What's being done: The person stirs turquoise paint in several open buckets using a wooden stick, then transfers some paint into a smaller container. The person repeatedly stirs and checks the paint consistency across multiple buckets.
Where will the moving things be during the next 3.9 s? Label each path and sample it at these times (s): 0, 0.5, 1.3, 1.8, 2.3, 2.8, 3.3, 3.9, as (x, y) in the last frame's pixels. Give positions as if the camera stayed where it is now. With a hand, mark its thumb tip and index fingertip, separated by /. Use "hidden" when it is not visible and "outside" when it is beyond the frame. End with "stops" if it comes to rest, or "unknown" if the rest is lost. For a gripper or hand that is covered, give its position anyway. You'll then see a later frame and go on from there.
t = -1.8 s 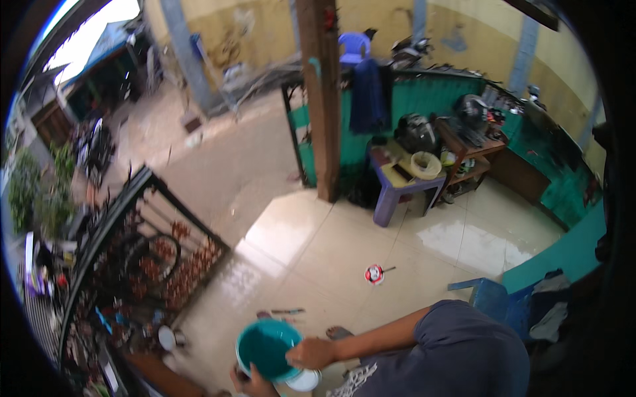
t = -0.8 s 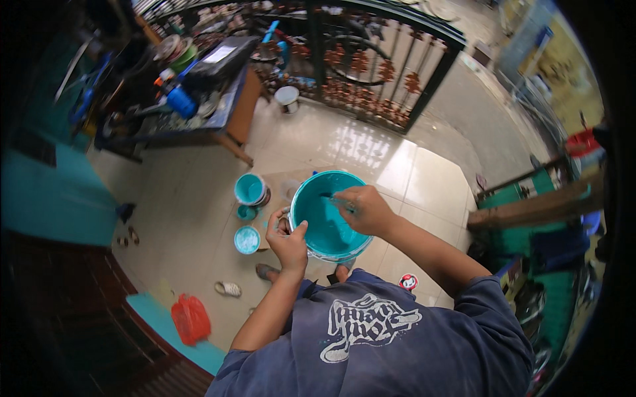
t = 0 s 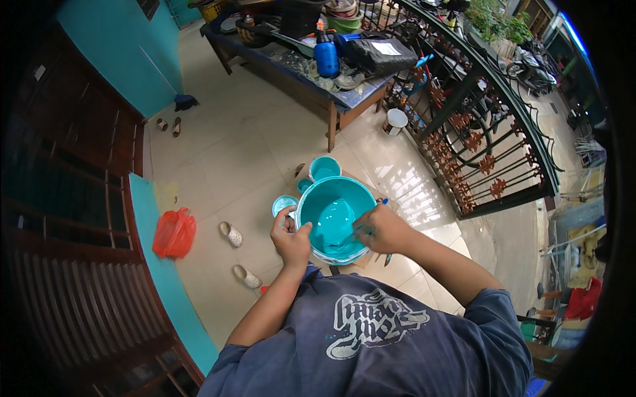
white-rimmed bucket of turquoise paint with a barcode label: (337, 219) (316, 197) (294, 189) (291, 215) (307, 282) (315, 316) (308, 384) outside
wooden stirring stick: (353, 234) (330, 199) (313, 187) (318, 218) (333, 286) (325, 335) (306, 379) outside
left hand: (308, 224)/(297, 208) (289, 201)/(278, 186) (270, 197)/(257, 184) (268, 226)/(254, 215) (288, 298)/(271, 295) (299, 336)/(285, 336) outside outside
right hand: (357, 232)/(351, 224) (334, 201)/(330, 193) (318, 189)/(314, 182) (319, 217)/(316, 211) (334, 292)/(325, 285) (330, 338)/(321, 333) (310, 381)/(302, 382) outside

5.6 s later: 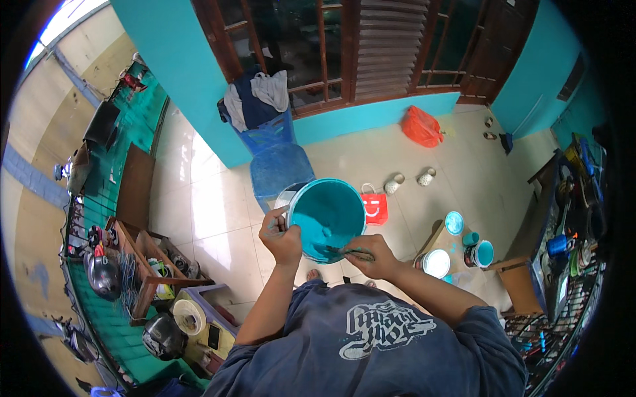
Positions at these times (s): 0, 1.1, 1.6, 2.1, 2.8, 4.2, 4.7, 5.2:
white-rimmed bucket of turquoise paint with a barcode label: (324, 219) (318, 202) (332, 199) (327, 191) (315, 195) (412, 217) (403, 186) (401, 176)
wooden stirring stick: (347, 252) (337, 229) (362, 215) (343, 219) (331, 224) hidden hidden hidden
left hand: (293, 227)/(289, 209) (287, 207)/(282, 193) (301, 199)/(299, 183) (295, 194)/(291, 176) (285, 199)/(280, 184) (383, 190)/(377, 183) (366, 166)/(366, 156) (371, 161)/(373, 147)
right hand: (350, 257)/(346, 251) (351, 237)/(352, 233) (364, 225)/(365, 220) (351, 225)/(355, 222) (331, 228)/(334, 225) (379, 218)/(384, 220) (387, 237)/(392, 233) (397, 232)/(401, 230)

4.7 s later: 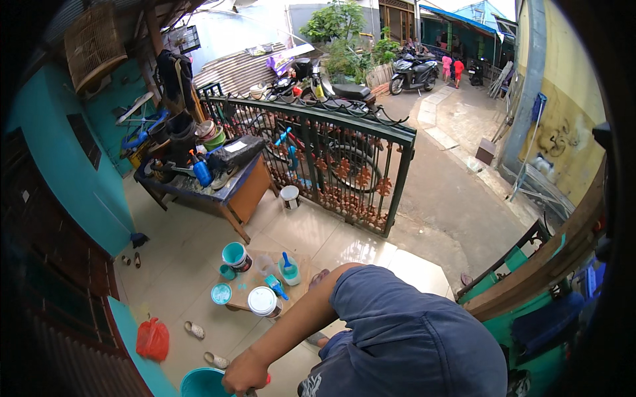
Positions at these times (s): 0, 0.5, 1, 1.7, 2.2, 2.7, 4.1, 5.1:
white-rimmed bucket of turquoise paint with a barcode label: (207, 385) (200, 390) (216, 386) outside outside outside outside outside
wooden stirring stick: hidden hidden (231, 384) (229, 383) (227, 388) (225, 395) (207, 390) (193, 377)
right hand: (253, 395)/(248, 392) (244, 392)/(240, 389) (258, 371)/(244, 378) (254, 364)/(247, 372) (250, 363)/(243, 377) (244, 371)/(238, 384) (194, 373)/(192, 372) (186, 356)/(173, 356)

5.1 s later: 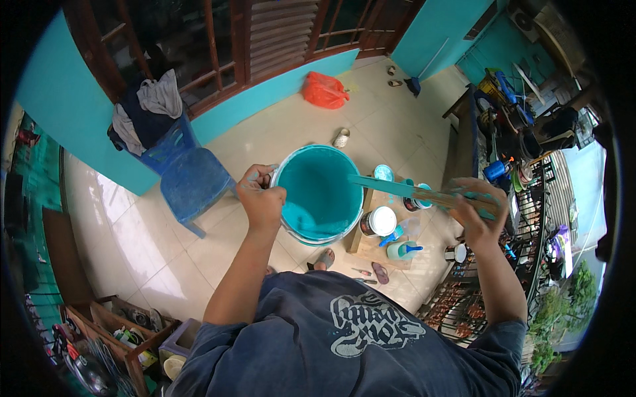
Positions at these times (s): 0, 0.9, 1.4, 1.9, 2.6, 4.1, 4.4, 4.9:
white-rimmed bucket of turquoise paint with a barcode label: (318, 194) (292, 193) (281, 192) (255, 194) (272, 194) (452, 138) (456, 141) (452, 149)
wooden stirring stick: (417, 194) (332, 230) (315, 196) (276, 220) (284, 225) hidden (457, 155) (459, 157)
left hand: (282, 191)/(278, 171) (255, 201)/(249, 185) (243, 202)/(235, 187) (220, 211)/(209, 196) (237, 206)/(229, 184) (443, 120)/(447, 116) (450, 122)/(454, 118) (450, 133)/(454, 130)
right hand: (453, 200)/(459, 186) (362, 238)/(362, 231) (339, 222)/(337, 214) (293, 223)/(286, 216) (283, 233)/(285, 226) (446, 143)/(447, 144) (454, 154)/(455, 155) (455, 153)/(459, 157)

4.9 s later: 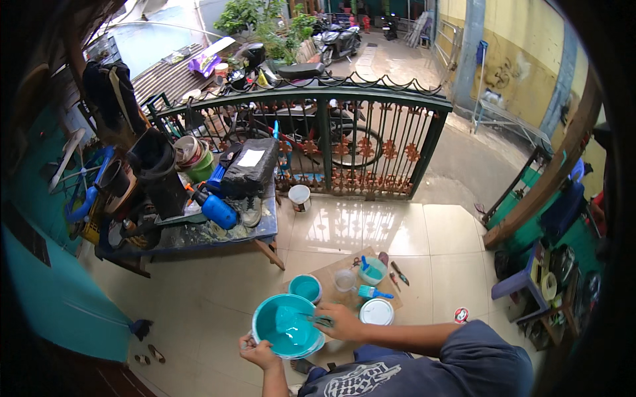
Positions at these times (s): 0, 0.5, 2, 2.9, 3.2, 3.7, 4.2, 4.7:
white-rimmed bucket of turquoise paint with a barcode label: (288, 326) (271, 338) (300, 331) (312, 326) stops
wooden stirring stick: (313, 319) (285, 354) (311, 338) (326, 324) (327, 327) stops
left hand: (267, 342)/(253, 336) (252, 347)/(245, 340) (285, 339)/(278, 333) (298, 336)/(293, 331) (300, 335)/(295, 329) (304, 333)/(298, 328) (306, 330)/(301, 325) (308, 327)/(303, 322)
right hand: (315, 329)/(313, 320) (311, 353)/(314, 343) (339, 335)/(343, 321) (334, 326)/(333, 326) (335, 327)/(332, 328) (336, 327)/(332, 329) (338, 326)/(334, 329) (341, 325)/(335, 328)

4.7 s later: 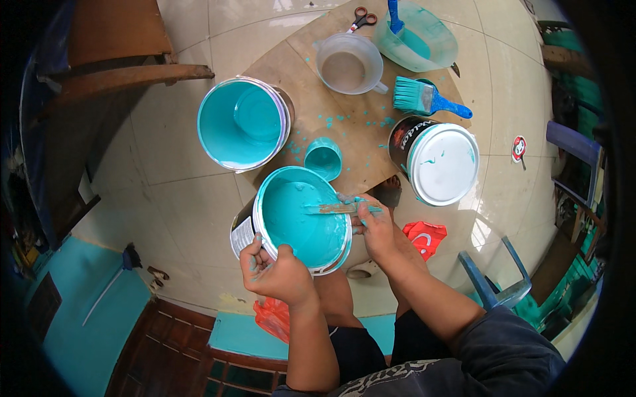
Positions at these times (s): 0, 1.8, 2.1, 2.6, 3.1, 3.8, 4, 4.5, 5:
left hand: (281, 247)/(263, 239) (284, 238)/(264, 230) (284, 238)/(263, 228) (281, 239)/(261, 230) (286, 239)/(264, 230) (288, 238)/(268, 228) (288, 238)/(266, 227) (289, 239)/(269, 226) (291, 240)/(273, 230)

